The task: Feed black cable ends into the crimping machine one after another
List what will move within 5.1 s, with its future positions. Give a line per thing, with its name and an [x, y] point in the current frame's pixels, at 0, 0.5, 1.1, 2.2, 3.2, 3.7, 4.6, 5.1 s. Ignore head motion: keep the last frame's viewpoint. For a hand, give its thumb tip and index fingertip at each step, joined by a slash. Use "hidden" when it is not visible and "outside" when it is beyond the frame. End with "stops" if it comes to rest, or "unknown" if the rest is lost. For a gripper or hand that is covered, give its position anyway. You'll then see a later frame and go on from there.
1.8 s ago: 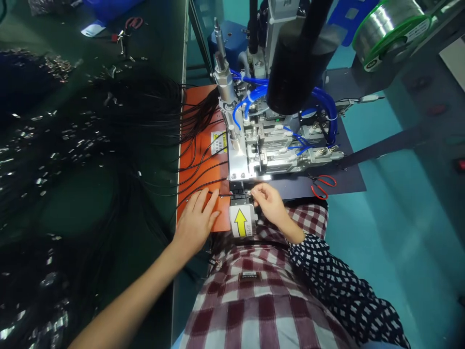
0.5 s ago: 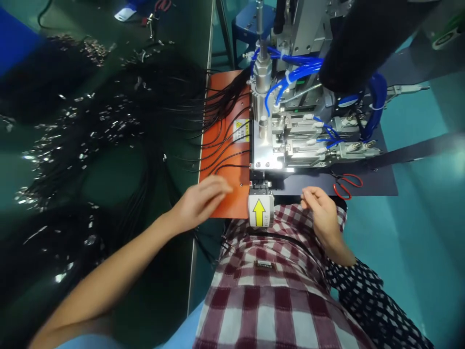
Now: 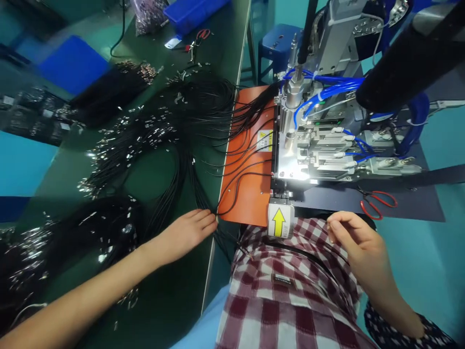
black cable: [215, 231] [216, 207] [275, 212] [287, 219] [285, 219] [285, 221] [285, 208] [283, 206]
left hand: [209, 228]/[219, 226] [193, 201]/[202, 197] [277, 220]/[281, 217] [285, 222]/[295, 224] [284, 220]/[287, 230] [288, 226]/[291, 228] [290, 213]/[288, 216] [288, 210]/[285, 213]
right hand: [328, 220]/[327, 224] [290, 222]/[283, 213] [286, 216]/[283, 212] [299, 219]/[297, 220] [310, 220]/[298, 219] [295, 215]/[294, 221] [302, 196]/[301, 206] [302, 213]/[294, 209]

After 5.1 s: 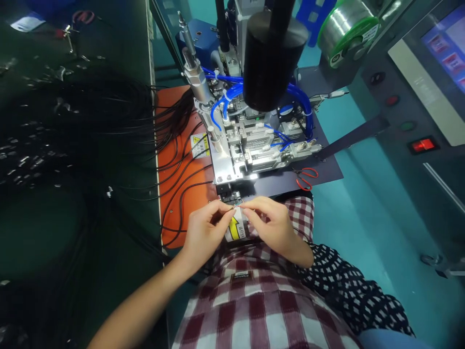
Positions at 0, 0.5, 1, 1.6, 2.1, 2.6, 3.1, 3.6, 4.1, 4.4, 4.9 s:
black cable: [228, 209] [228, 209] [228, 209] [224, 211] [225, 210] [225, 209] [227, 209] [177, 217] [176, 213] stops
left hand: [234, 212]/[234, 215] [235, 212]/[232, 215] [234, 210]/[233, 212] [229, 210]/[227, 214] [229, 211]/[229, 214] [230, 210]/[229, 213] [231, 212]/[231, 214] [222, 204]/[230, 201] [220, 206]/[233, 197] stops
right hand: [246, 211]/[239, 209] [239, 209]/[240, 213] [234, 213]/[238, 218] [232, 215]/[233, 218] [233, 211]/[234, 214] [233, 211]/[233, 209] [235, 209]/[238, 214] [239, 193]/[242, 198] stops

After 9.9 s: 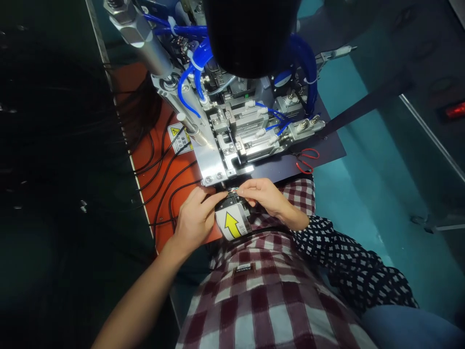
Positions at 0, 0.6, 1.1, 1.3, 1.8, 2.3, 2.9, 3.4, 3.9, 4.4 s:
black cable: [166, 222] [167, 221] [166, 223] [167, 224] [167, 222] [167, 222] [168, 223] [168, 223] [167, 214] [158, 202]
left hand: [213, 201]/[226, 194] [215, 203]/[227, 195] [214, 203]/[225, 195] [216, 207]/[226, 196] [213, 209]/[224, 195] [214, 207]/[224, 196] [222, 205]/[232, 192] [215, 206]/[225, 193] [208, 222]/[200, 200] [203, 204]/[195, 183]
right hand: [237, 192]/[238, 195] [240, 192]/[240, 197] [240, 190]/[241, 193] [238, 187]/[239, 190] [238, 185]/[240, 191] [235, 186]/[239, 192] [235, 186]/[239, 191] [235, 186]/[239, 191] [238, 184]/[242, 190] [254, 181]/[257, 186]

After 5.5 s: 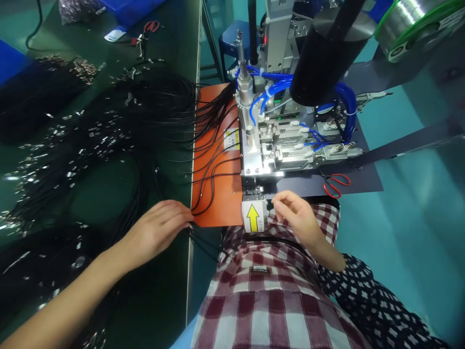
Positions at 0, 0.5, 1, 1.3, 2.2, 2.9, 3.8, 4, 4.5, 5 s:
black cable: [195, 228] [218, 211] [253, 213] [253, 206] [249, 202] [253, 208] [250, 204] stops
left hand: [185, 224]/[195, 221] [202, 211]/[203, 205] [252, 217]/[256, 213] [258, 206]/[260, 212] [251, 204]/[254, 206] [260, 211]/[260, 208] [254, 205]/[252, 203] [256, 207]/[254, 207] [253, 202]/[249, 205] [252, 204]/[250, 207]
right hand: [274, 202]/[274, 205] [267, 212]/[258, 213] [260, 218]/[259, 203] [265, 210]/[266, 205] [262, 203]/[262, 205] [260, 209]/[261, 213] [256, 208]/[258, 213] [258, 208]/[259, 214] [253, 208]/[254, 212] [256, 205]/[256, 210]

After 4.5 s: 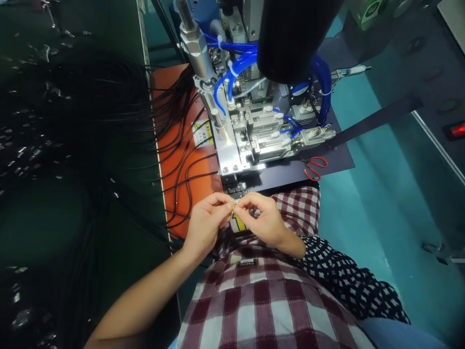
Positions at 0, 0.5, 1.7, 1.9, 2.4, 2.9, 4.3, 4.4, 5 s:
black cable: [231, 205] [231, 204] [182, 201] [181, 198] stops
left hand: [235, 202]/[232, 206] [235, 205]/[233, 208] [229, 194]/[234, 193] [230, 194]/[236, 189] [227, 193]/[237, 189] stops
right hand: [237, 208]/[239, 212] [240, 205]/[240, 210] [248, 186]/[250, 190] stops

